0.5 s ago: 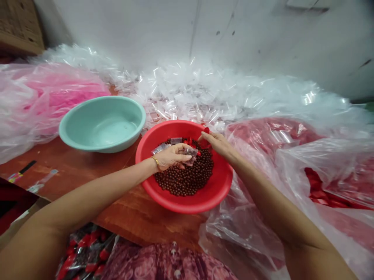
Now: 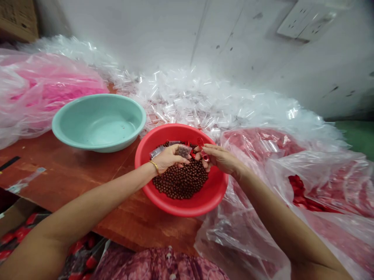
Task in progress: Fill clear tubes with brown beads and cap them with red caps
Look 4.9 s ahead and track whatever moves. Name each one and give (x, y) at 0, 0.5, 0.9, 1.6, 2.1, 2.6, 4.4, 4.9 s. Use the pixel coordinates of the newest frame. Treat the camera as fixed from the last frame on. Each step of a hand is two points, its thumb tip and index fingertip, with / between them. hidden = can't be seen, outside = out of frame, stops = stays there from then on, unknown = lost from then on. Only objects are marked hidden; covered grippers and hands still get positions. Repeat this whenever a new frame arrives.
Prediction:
red cap: (199, 148) (199, 137) (204, 139) (195, 153) (188, 150) (190, 154) hidden hidden
clear plastic tube: (167, 152) (167, 152) (167, 152) (167, 152) (167, 152) (167, 152) hidden (168, 165)
red cap: hidden hidden hidden hidden hidden hidden (175, 148) (191, 139)
left hand: (189, 163)/(190, 151) (189, 164)/(191, 156) (191, 159)/(191, 151) (191, 158)/(188, 153) (191, 161)/(190, 155) (189, 165)/(189, 163) (167, 156)/(166, 158) (170, 166)/(165, 167)
right hand: (201, 150)/(197, 152) (190, 140)/(193, 137) (195, 144)/(195, 143) (197, 158)/(196, 152) (191, 154)/(182, 146) (193, 155)/(185, 152) (179, 155)/(175, 153) (191, 144)/(188, 143)

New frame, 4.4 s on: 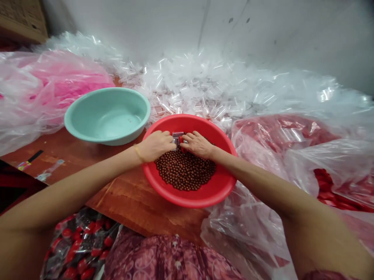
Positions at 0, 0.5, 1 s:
clear plastic tube: hidden (177, 157) (195, 156)
red cap: (182, 139) (198, 130) (211, 116)
left hand: (172, 148)/(171, 150) (177, 158)/(171, 159) (205, 152)/(203, 153)
right hand: (185, 147)/(181, 145) (198, 135)/(196, 134) (209, 123)/(210, 121)

